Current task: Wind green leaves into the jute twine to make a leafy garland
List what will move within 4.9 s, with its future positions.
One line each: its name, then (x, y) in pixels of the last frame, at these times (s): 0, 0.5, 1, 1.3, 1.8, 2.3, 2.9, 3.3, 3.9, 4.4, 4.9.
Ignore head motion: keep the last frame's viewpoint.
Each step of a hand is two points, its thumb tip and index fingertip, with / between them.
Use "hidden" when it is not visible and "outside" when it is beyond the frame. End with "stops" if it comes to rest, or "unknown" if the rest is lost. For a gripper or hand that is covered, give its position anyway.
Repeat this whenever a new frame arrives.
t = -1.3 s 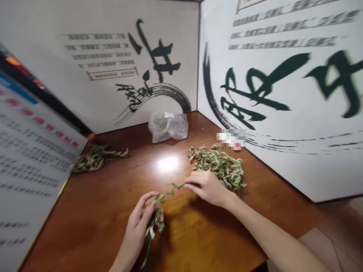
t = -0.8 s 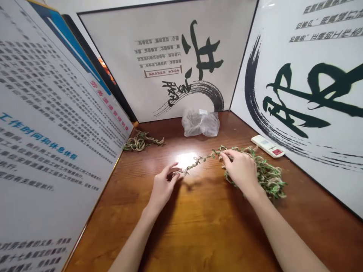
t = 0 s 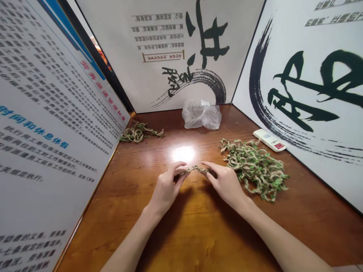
jute twine strand with green leaves: (193, 168) (205, 163) (195, 173) (191, 177) (192, 171) (194, 170) (196, 170) (194, 168) (199, 178) (193, 173) (198, 169)
left hand: (188, 174)/(186, 166) (187, 173)/(186, 166) (192, 175)/(190, 165) (190, 173)/(190, 170) (188, 168)/(186, 170) (187, 170)/(187, 163) (193, 175)/(190, 170) (188, 171)/(185, 167) (199, 182)/(201, 181) (192, 175)/(193, 176) (194, 179)/(195, 174)
right hand: (206, 171)/(200, 163) (207, 167)/(205, 174) (200, 177)/(194, 176) (198, 179)/(193, 177) (209, 171)/(202, 162) (200, 174)/(197, 171) (198, 178)/(197, 166) (203, 170)/(201, 171) (207, 164)/(205, 173) (207, 165)/(204, 171) (207, 166)/(204, 168)

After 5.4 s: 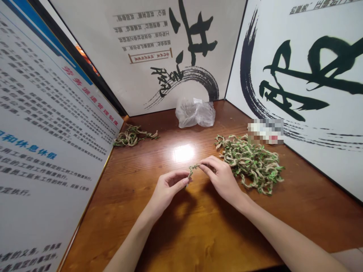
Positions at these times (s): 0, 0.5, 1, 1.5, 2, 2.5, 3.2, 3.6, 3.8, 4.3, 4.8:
left hand: (191, 180)/(191, 176) (192, 181)/(193, 176) (191, 179)/(187, 177) (190, 178)/(190, 174) (193, 177)/(191, 174) (190, 176)/(184, 172) (194, 179)/(191, 170) (194, 178)/(192, 173) (193, 179)/(194, 167) (192, 177)/(191, 180) (194, 177)/(190, 173)
right hand: (199, 165)/(197, 167) (195, 173)/(191, 175) (193, 174)/(189, 177) (193, 175)/(189, 177) (195, 176)/(193, 177) (195, 177)/(192, 178) (194, 174)/(194, 171) (193, 175)/(191, 175) (192, 176)/(191, 179) (194, 171)/(193, 174) (195, 169)/(194, 170)

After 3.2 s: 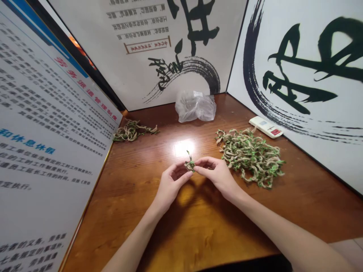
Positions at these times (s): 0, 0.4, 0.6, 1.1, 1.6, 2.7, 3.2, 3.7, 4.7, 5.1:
left hand: (193, 173)/(191, 164) (193, 172)/(192, 168) (192, 173)/(194, 161) (192, 171)/(190, 174) (193, 172)/(189, 168) (190, 169)/(189, 169) (191, 173)/(192, 169) (191, 172)/(194, 169) (189, 174)/(192, 167) (189, 172)/(188, 165)
right hand: (193, 168)/(193, 166) (192, 169)/(191, 169) (191, 170)/(191, 173) (193, 165)/(192, 168) (194, 163)/(193, 165) stops

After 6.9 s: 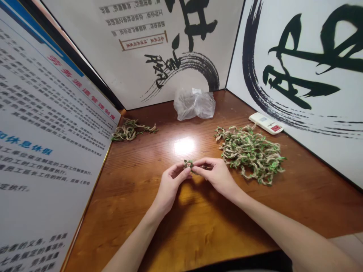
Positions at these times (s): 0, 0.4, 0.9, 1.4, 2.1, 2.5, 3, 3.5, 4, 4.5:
left hand: (191, 168)/(192, 165) (189, 168)/(191, 167) (190, 169)/(186, 166) (190, 167)/(190, 172) (191, 170)/(191, 165) (189, 169)/(185, 163) (185, 169)/(187, 168) (190, 171)/(191, 170) (183, 165)/(183, 168) (181, 164)/(181, 166)

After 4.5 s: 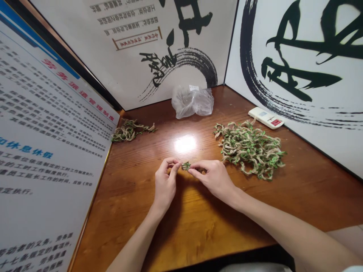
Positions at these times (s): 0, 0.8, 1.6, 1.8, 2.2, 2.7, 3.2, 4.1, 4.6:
jute twine strand with green leaves: (186, 165) (188, 167) (186, 166) (184, 166) (183, 163) (186, 163) (189, 158) (189, 166) (190, 162)
left hand: (179, 163)/(179, 165) (182, 165)/(181, 165) (181, 163)/(181, 166) (177, 161)/(176, 164) (172, 158)/(170, 161) (182, 166)/(179, 151) (179, 164)/(181, 162) (186, 167)/(186, 168) (189, 170)/(189, 164)
right hand: (188, 170)/(187, 170) (187, 171)/(185, 167) (188, 173)/(189, 174) (189, 173)/(188, 174) (191, 165)/(189, 162) (193, 164)/(191, 164) (199, 159)/(196, 157) (190, 172)/(184, 167) (192, 164)/(192, 158)

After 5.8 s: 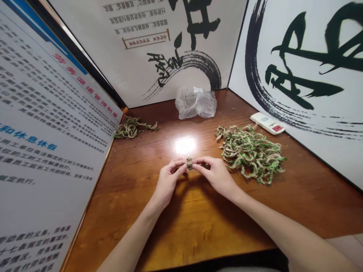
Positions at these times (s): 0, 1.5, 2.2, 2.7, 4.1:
left hand: (189, 166)/(190, 165) (192, 169)/(186, 168) (188, 168)/(190, 169) (189, 169)/(191, 169) (185, 165)/(183, 161)
right hand: (193, 166)/(190, 166) (195, 163)/(193, 165) (196, 158)/(194, 162) (193, 162)/(194, 166) (193, 163)/(193, 166)

